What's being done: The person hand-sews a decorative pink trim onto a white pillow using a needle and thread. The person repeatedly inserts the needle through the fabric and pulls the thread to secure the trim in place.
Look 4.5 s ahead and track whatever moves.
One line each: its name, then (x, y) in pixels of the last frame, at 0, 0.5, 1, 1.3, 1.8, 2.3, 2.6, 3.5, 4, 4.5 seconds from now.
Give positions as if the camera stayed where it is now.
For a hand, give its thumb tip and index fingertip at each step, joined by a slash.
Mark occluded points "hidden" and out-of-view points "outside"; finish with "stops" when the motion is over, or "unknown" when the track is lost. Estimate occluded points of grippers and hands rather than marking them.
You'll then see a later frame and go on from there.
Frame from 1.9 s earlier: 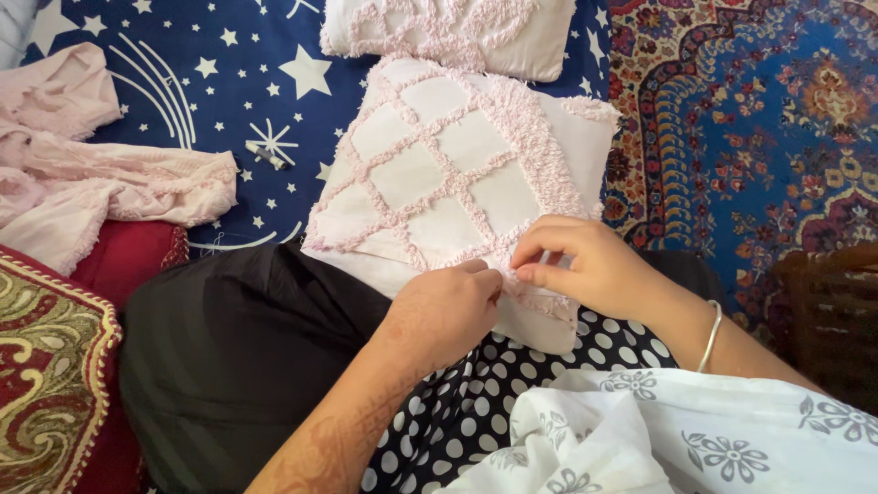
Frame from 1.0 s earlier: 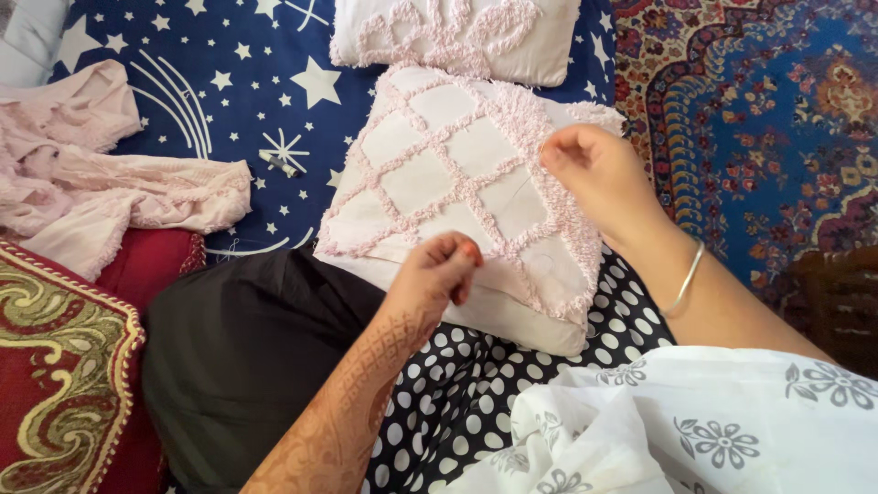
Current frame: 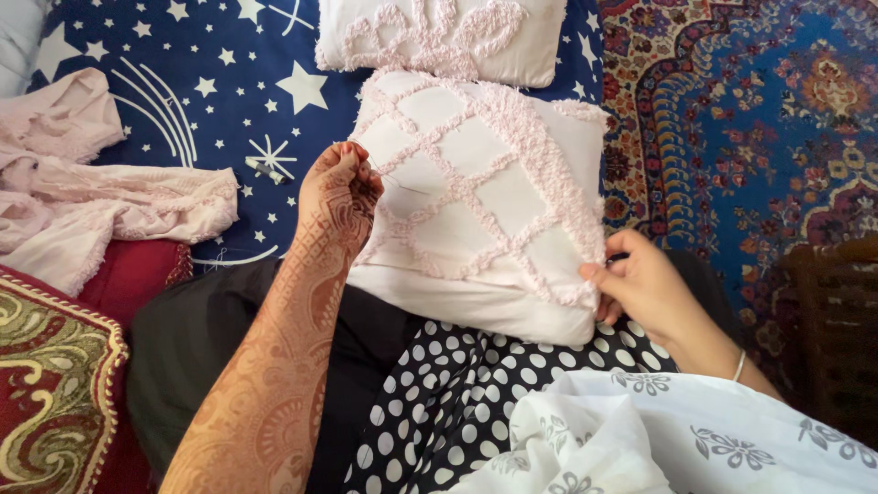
white pillow with pink lattice trim: (473, 206) (475, 211) (474, 207) (461, 206) (461, 206) (451, 206) (450, 207) (456, 204) stops
sewing needle with thread: (376, 172) (379, 182) (377, 178) (516, 190) (567, 183) (743, 85) (721, 81) (545, 227) (505, 263) (514, 268)
left hand: (345, 142)/(357, 155) (349, 155)/(358, 166) (360, 149)/(365, 156) (504, 185)/(510, 192) (534, 228)/(536, 232) (488, 249)/(490, 226) (482, 284)/(483, 282) (487, 285)/(483, 281) (492, 288)/(495, 277) (488, 286)/(491, 277)
right hand: (586, 268)/(596, 261) (574, 318)/(597, 256) (581, 304)/(611, 240) (579, 201)/(548, 218) (602, 141)/(586, 146) (727, 87)/(720, 90) (696, 116)/(682, 107) (581, 235)/(560, 227) (528, 273)/(513, 264) (538, 274)/(526, 268)

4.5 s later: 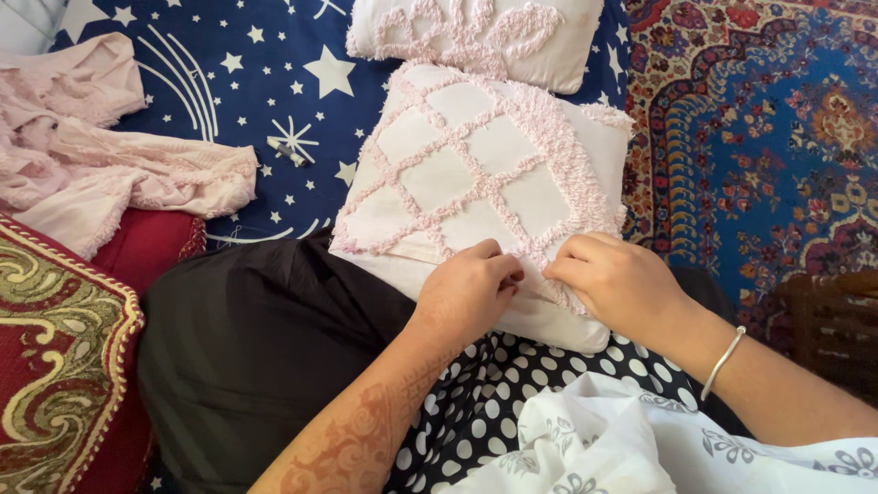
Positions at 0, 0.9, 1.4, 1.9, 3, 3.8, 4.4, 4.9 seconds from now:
sewing needle with thread: (539, 274) (532, 279) (526, 280) (524, 277) (527, 280) (519, 276) (519, 247) (519, 247)
left hand: (511, 290)/(515, 281) (513, 289)/(515, 289) (507, 296)/(502, 298) (508, 293)/(507, 292) (516, 289)/(516, 279) (510, 294)/(510, 284) (490, 281)/(495, 271) (498, 288)/(497, 279)
right hand: (563, 283)/(551, 275) (550, 292)/(550, 286) (543, 292)/(552, 288) (544, 286)/(549, 285) (533, 285)/(538, 270) (532, 274)/(535, 272) (536, 243)/(524, 234) (540, 248)/(525, 243)

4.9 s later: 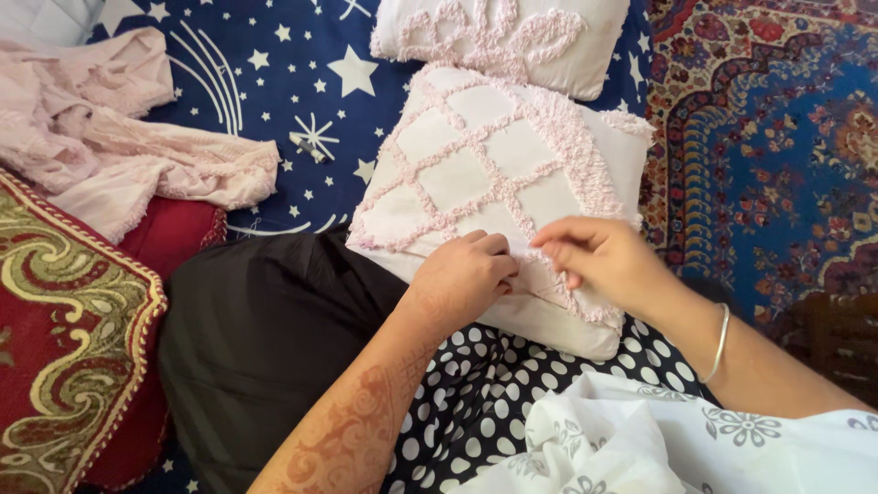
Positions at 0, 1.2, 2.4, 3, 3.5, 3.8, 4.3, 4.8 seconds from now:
sewing needle with thread: (530, 247) (531, 263) (520, 267) (520, 267) (516, 266) (515, 266) (518, 276) (512, 274)
right hand: (551, 249)/(536, 244) (551, 269)/(542, 263) (540, 279)/(532, 273) (536, 277)/(534, 274) (532, 281)/(530, 276) (529, 277)/(527, 275) (523, 289)/(530, 274) (520, 296)/(510, 282)

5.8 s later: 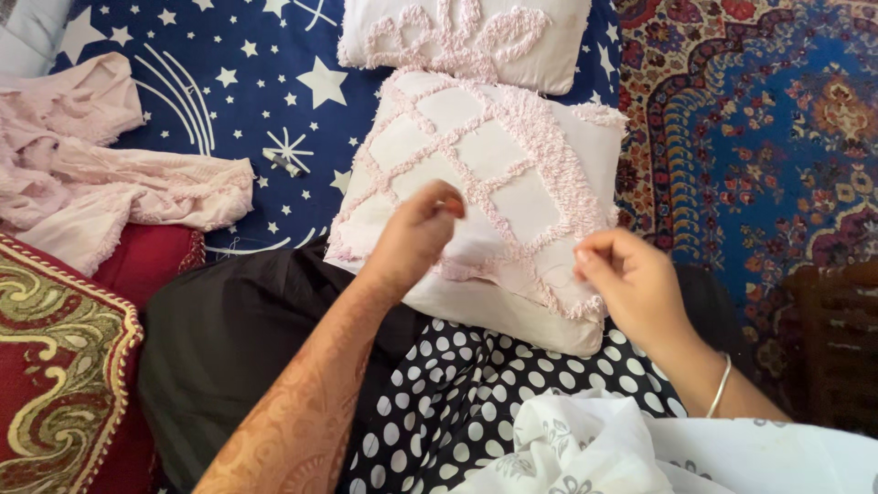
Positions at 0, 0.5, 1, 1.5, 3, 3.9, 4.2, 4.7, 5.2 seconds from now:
white pillow with pink lattice trim: (480, 210) (480, 210) (489, 207) (518, 198) stops
sewing needle with thread: (450, 206) (416, 220) (404, 188) (442, 206) (427, 186) (634, 178) (843, 129) (850, 129) (859, 129)
left hand: (454, 221)/(465, 219) (417, 228)/(421, 231) (408, 179)/(406, 207) (445, 199)/(436, 217) (428, 185)/(423, 190) (557, 211)/(551, 193) (506, 265)/(507, 245) (514, 265)/(510, 256) (517, 266)/(513, 250)
right hand: (581, 256)/(577, 253) (572, 278)/(574, 272) (570, 299)/(618, 264) (642, 263)/(682, 233) (634, 274)/(630, 259) (690, 166)/(672, 167) (847, 135)/(836, 139) outside (844, 147)/(828, 148)

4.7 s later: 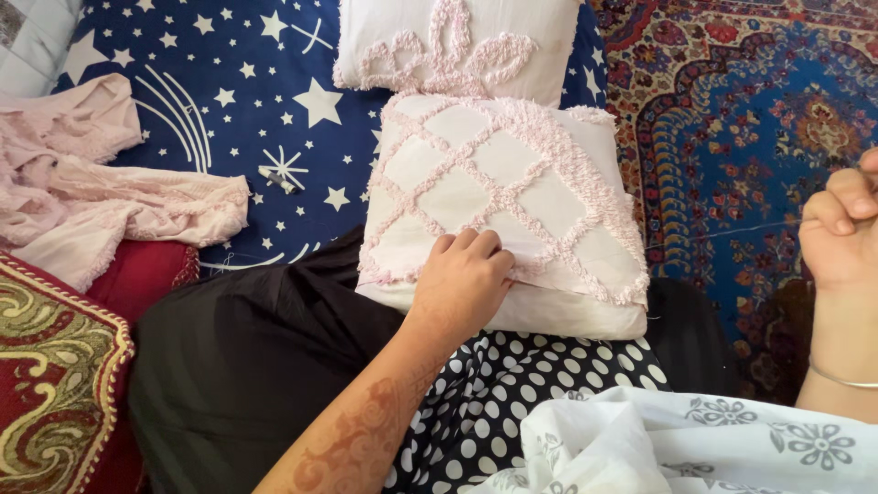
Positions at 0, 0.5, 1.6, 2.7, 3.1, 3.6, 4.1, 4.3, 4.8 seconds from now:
sewing needle with thread: (823, 144) (830, 144) (528, 276) (516, 273) stops
left hand: (507, 281)/(503, 273) (510, 282)/(505, 266) (493, 290)/(501, 288) (497, 288)/(500, 289) (508, 300)/(504, 286) (508, 299)/(505, 284) (501, 283)/(504, 280) stops
right hand: outside (818, 161)/(802, 162) (552, 286)/(537, 278) (542, 283)/(541, 281) (538, 284)/(540, 283) (539, 283)/(543, 283) (540, 280)/(541, 279) stops

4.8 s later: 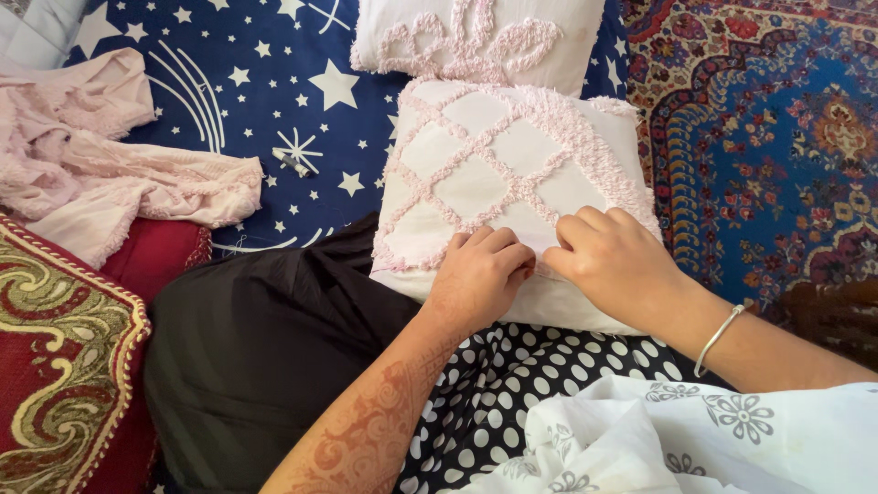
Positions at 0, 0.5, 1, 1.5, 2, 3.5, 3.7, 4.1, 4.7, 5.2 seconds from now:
sewing needle with thread: (539, 258) (536, 260) (535, 260) (536, 262) (536, 261) (532, 266) (534, 269) (540, 266) (486, 220) (509, 175)
left hand: (522, 273)/(526, 267) (526, 273)/(526, 266) (527, 282)/(522, 283) (528, 280)/(530, 275) (528, 284)/(527, 281) (529, 278)/(524, 270) (528, 284)/(524, 275) (527, 282)/(534, 278) (480, 216)/(475, 210) (511, 235)/(526, 234)
right hand: (563, 267)/(564, 266) (559, 272)/(557, 269) (559, 270)/(556, 267) (558, 273)/(551, 268) (561, 272)/(553, 266) (550, 278)/(543, 273) (550, 278)/(544, 272) (549, 270)/(547, 262) (513, 235)/(506, 241) (533, 168)/(517, 177)

